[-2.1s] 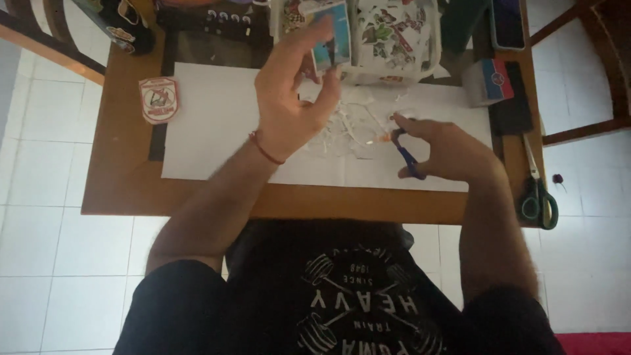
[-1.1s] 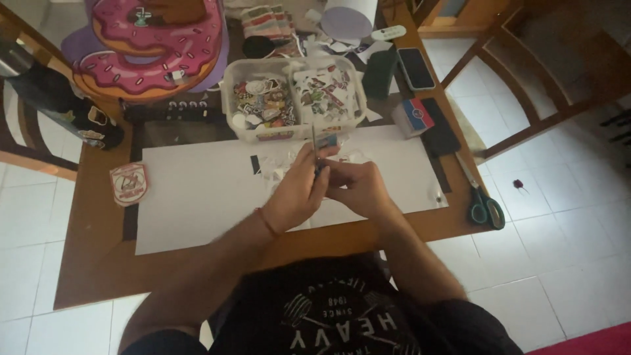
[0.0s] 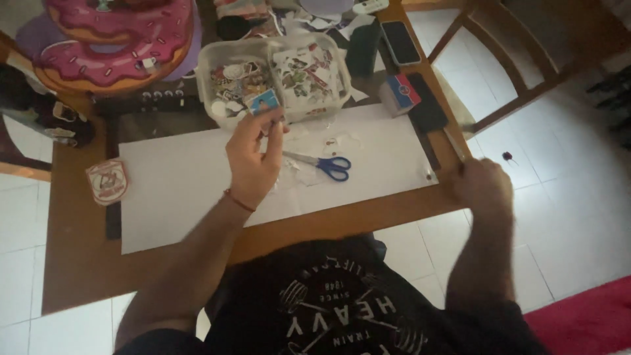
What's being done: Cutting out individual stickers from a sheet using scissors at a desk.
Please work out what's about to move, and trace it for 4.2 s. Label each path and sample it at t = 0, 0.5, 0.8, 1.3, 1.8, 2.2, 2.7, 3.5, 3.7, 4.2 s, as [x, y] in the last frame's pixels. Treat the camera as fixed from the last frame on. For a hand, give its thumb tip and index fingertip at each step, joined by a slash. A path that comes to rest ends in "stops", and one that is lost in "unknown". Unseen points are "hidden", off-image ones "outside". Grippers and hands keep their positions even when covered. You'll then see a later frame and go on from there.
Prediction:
blue rectangular sticker: [263, 103] [267, 115] [259, 113] [248, 106] [258, 107] [264, 110] [266, 111] stops
large dark green-handled scissors: [457, 154] [466, 177] [480, 204] [321, 139] [295, 149] [290, 155] [288, 157] stops
left hand: [276, 123]/[281, 112] [276, 127]/[269, 99] [270, 128]/[260, 102] [265, 123]/[245, 100] [264, 125]/[256, 105] [276, 130]/[259, 106] [276, 132]/[263, 110] stops
right hand: [456, 179]/[465, 178] [474, 204]/[476, 205] [486, 221]/[488, 214] [331, 182]/[310, 138] [294, 189]/[287, 158] [295, 192]/[292, 184] [300, 192]/[288, 177] [301, 193]/[290, 179] [300, 193]/[301, 188] [301, 196]/[296, 187]

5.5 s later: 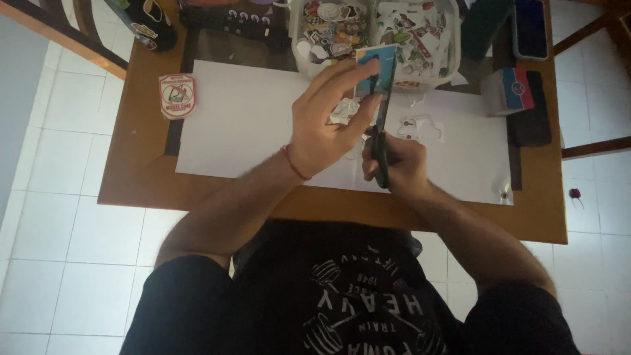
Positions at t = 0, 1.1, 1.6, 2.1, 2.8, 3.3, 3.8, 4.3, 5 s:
blue rectangular sticker: [377, 71] [384, 80] [380, 84] [392, 125] [348, 77] stops
large dark green-handled scissors: [381, 128] [386, 130] [398, 133] [443, 105] [379, 129] [376, 127] stops
left hand: [377, 97]/[376, 71] [383, 105]/[383, 77] [373, 103]/[378, 77] [392, 127]/[394, 91] [360, 77]/[357, 70] [358, 84]/[355, 70] stops
right hand: [369, 169]/[361, 148] [361, 167]/[365, 161] [368, 178]/[369, 161] [403, 127]/[417, 101] [360, 164]/[363, 155] [368, 162]/[365, 152] [370, 165]/[361, 125] [371, 165]/[362, 125] [373, 166]/[359, 129]

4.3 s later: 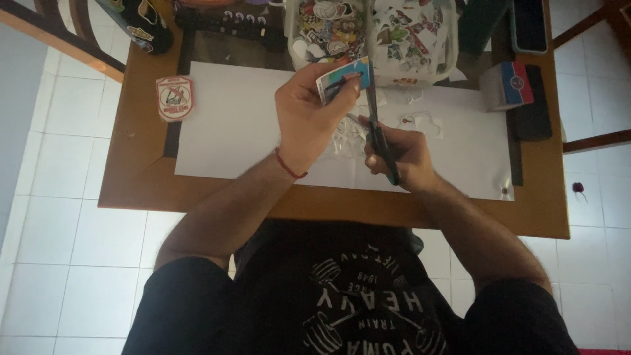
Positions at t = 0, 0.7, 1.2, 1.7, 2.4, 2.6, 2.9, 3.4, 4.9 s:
blue rectangular sticker: [344, 80] [343, 78] [342, 77] [344, 78] [343, 79] [343, 80] [344, 80] [341, 82] [359, 79]
left hand: [356, 82]/[350, 66] [356, 81]/[351, 66] [355, 82]/[349, 66] [355, 84]/[350, 68] [356, 85]/[349, 66] [355, 84]/[350, 66] [356, 84]/[350, 68] [355, 87]/[351, 68] [365, 95]/[359, 70]
right hand: [370, 163]/[360, 122] [373, 163]/[357, 127] [370, 163]/[358, 143] [370, 162]/[357, 126] [370, 163]/[359, 134] [370, 162]/[359, 134] [368, 163]/[359, 135] [371, 168]/[365, 137] [371, 162]/[376, 161]

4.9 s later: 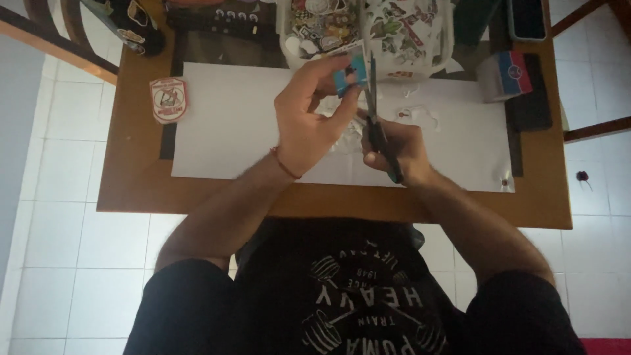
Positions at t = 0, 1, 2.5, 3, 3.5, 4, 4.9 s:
right hand: [366, 157]/[371, 156] [368, 159]/[364, 152] [367, 158]/[354, 125] [369, 159]/[356, 140] [367, 159]/[358, 128] [367, 159]/[357, 130] [369, 156]/[364, 127]

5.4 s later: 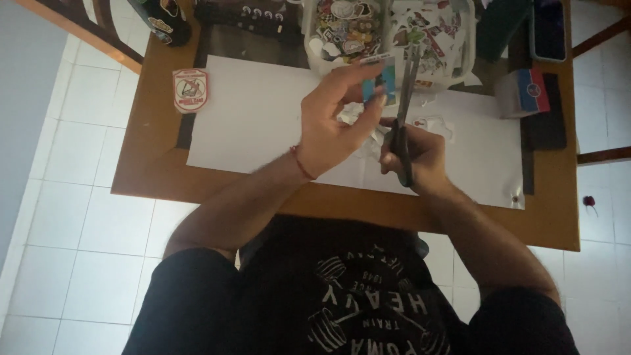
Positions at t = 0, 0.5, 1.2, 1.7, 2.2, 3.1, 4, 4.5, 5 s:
blue rectangular sticker: [380, 83] [375, 82] [374, 80] [375, 78] [374, 78] [384, 128] [352, 92] [359, 105] [358, 104]
large dark green-handled scissors: [400, 123] [393, 126] [391, 126] [389, 125] [388, 125] [442, 104] [411, 128] [400, 133] [397, 130]
left hand: [381, 97]/[380, 71] [379, 94]/[376, 70] [379, 93]/[374, 65] [377, 91]/[375, 66] [377, 90]/[374, 67] [380, 139]/[391, 84] [371, 93]/[370, 103] [377, 109]/[374, 124] [375, 110]/[373, 122]
right hand: [385, 162]/[378, 130] [380, 166]/[373, 127] [375, 164]/[374, 157] [382, 168]/[371, 130] [380, 167]/[371, 131] [403, 136]/[415, 101] [405, 164]/[402, 141] [395, 168]/[390, 130] [394, 165]/[390, 130]

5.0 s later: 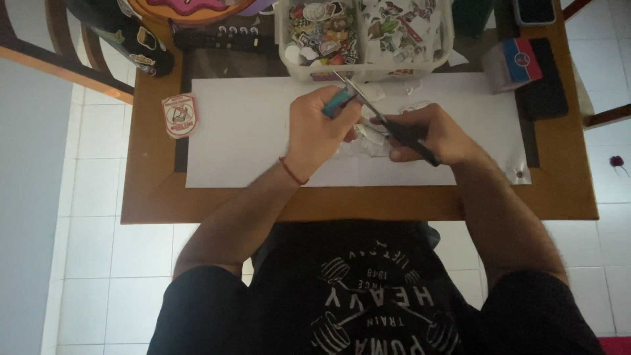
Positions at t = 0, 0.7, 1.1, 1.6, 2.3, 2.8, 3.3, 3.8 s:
blue rectangular sticker: [338, 102] [338, 100] [338, 100] [338, 101] [337, 101] [345, 101] [320, 30] hidden
large dark green-handled scissors: [385, 120] [384, 120] [384, 120] [383, 122] [384, 121] [409, 99] [483, 69] [495, 57]
left hand: [355, 105]/[356, 117] [355, 104]/[357, 116] [355, 103]/[356, 118] [355, 104]/[356, 118] [355, 102]/[353, 118] [355, 106]/[362, 104] [330, 34]/[320, 13] [350, 41]/[341, 31]
right hand: [387, 156]/[378, 121] [380, 155]/[374, 128] [381, 155]/[374, 122] [381, 155]/[377, 118] [381, 155]/[382, 120] [389, 141]/[391, 101] [437, 105]/[441, 75] [456, 107]/[470, 58]

